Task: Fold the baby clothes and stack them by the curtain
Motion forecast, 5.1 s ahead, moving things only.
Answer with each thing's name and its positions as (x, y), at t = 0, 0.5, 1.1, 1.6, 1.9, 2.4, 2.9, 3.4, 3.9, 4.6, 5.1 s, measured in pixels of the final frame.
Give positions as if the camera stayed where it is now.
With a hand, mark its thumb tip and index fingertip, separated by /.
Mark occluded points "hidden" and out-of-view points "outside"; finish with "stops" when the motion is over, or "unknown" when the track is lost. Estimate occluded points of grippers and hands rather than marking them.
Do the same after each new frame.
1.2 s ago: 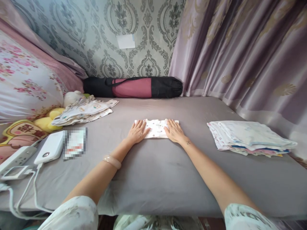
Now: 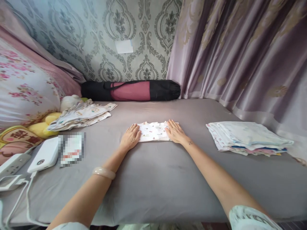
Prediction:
left hand: (139, 131)/(139, 126) (138, 131)/(139, 126) (139, 131)/(139, 126) (137, 130)/(138, 126) (136, 130)/(138, 126) (129, 130)/(132, 122) (130, 127)/(131, 123) (131, 125)/(132, 122) (139, 129)/(139, 123) (155, 130)/(155, 126) (153, 130)/(151, 125)
right hand: (166, 128)/(167, 122) (165, 129)/(167, 123) (154, 130)/(154, 125) (147, 130)/(148, 124) (147, 131)/(148, 125) (138, 131)/(140, 124) (137, 131)/(138, 124) (132, 133)/(133, 125) (153, 129)/(153, 123) (157, 131)/(156, 124) (160, 130)/(161, 124)

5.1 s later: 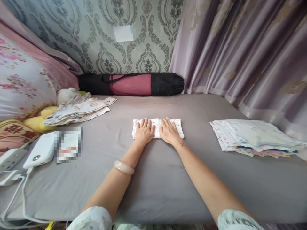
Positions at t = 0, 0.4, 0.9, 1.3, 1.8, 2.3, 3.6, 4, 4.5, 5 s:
white baby garment with tiny print: (158, 128) (158, 128) (158, 128) (158, 128) (158, 128) (157, 128) (158, 111) (157, 128) stops
left hand: (154, 126)/(151, 121) (152, 125)/(148, 119) (148, 123)/(143, 119) (147, 123)/(143, 119) (153, 128)/(150, 122) (144, 122)/(143, 119) (138, 111)/(140, 109) (134, 136)/(141, 135) (144, 127)/(150, 123) (155, 128)/(156, 122)
right hand: (161, 127)/(162, 120) (165, 125)/(167, 118) (169, 124)/(173, 118) (169, 123)/(172, 117) (156, 128)/(158, 120) (169, 122)/(169, 119) (180, 112)/(176, 111) (181, 136)/(172, 133) (169, 128)/(163, 123) (158, 129)/(157, 121)

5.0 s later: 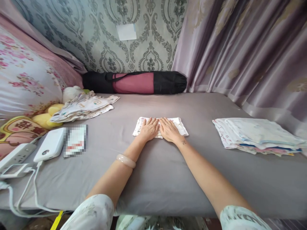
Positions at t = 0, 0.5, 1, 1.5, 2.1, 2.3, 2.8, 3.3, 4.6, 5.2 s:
left hand: (158, 126)/(158, 120) (158, 124)/(158, 118) (160, 126)/(160, 120) (157, 125)/(155, 119) (153, 123)/(150, 117) (151, 123)/(146, 118) (146, 117)/(148, 114) (131, 111)/(137, 111) stops
right hand: (161, 126)/(159, 119) (162, 124)/(162, 117) (162, 126)/(162, 119) (166, 125)/(167, 119) (169, 123)/(172, 116) (171, 123)/(176, 118) (168, 122)/(170, 116) (158, 125)/(158, 119) (138, 123)/(141, 117) (138, 123)/(140, 116)

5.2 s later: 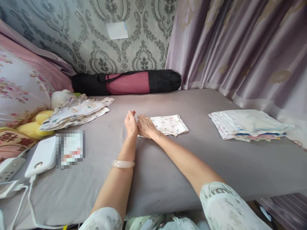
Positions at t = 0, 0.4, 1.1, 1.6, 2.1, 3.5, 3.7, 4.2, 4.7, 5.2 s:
white baby garment with tiny print: (159, 126) (159, 126) (159, 126) (159, 126) (159, 126) (179, 124) (203, 122) (257, 118) (264, 117) (254, 120)
left hand: (129, 111)/(135, 111) (151, 118)/(152, 114) (163, 129)/(162, 121) (154, 127)/(154, 120) (138, 125)/(135, 127) (167, 115)/(162, 118) (189, 112)/(184, 116) (239, 111)/(237, 114) (245, 115)/(243, 117) (236, 119)/(233, 122)
right hand: (138, 123)/(139, 117) (164, 122)/(165, 115) (168, 124)/(169, 117) (175, 123)/(173, 118) (180, 121)/(182, 125) (202, 119)/(203, 121) (229, 116)/(229, 118) (288, 106)/(294, 105) (295, 106)/(301, 105) (286, 114)/(288, 113)

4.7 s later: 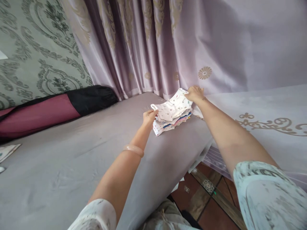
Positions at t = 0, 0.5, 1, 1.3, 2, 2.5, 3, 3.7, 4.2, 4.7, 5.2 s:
white baby garment with tiny print: (173, 107) (170, 111) (167, 113) stops
white lion-print baby shirt: (7, 151) (7, 151) (7, 151) (7, 151) (7, 151) (7, 151) (7, 151) (7, 151) outside outside outside
left hand: (159, 111)/(158, 113) (157, 115)/(156, 119) (158, 112)/(157, 109) (170, 116)/(163, 110) (163, 121)/(155, 114) (119, 141)/(113, 135) (97, 145)/(94, 141) outside outside outside outside
right hand: (184, 94)/(187, 92) (184, 100)/(186, 99) (179, 101)/(179, 101) (169, 104)/(172, 103) (168, 104)/(170, 102) (159, 112)/(161, 109) (116, 132)/(116, 131) (86, 156)/(89, 153) (86, 156)/(89, 154) stops

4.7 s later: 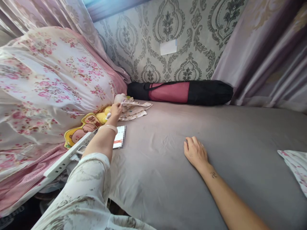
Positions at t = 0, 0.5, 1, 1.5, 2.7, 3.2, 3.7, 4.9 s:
white lion-print baby shirt: (130, 106) (138, 106) (169, 125) (180, 132) (199, 150) (198, 147) (197, 143) (211, 134)
left hand: (122, 105)/(123, 106) (147, 96)/(148, 96) (194, 124)/(196, 125) (198, 142)/(201, 131) (200, 138)/(199, 138) (189, 133)/(185, 134) (182, 136)/(180, 137) (188, 96)/(181, 98)
right hand: (186, 143)/(185, 142) (186, 143)/(185, 142) (193, 134)/(196, 122) (212, 131)/(209, 133) (205, 141)/(200, 137) (211, 140)/(210, 143) (213, 140)/(213, 143) outside/(295, 102)

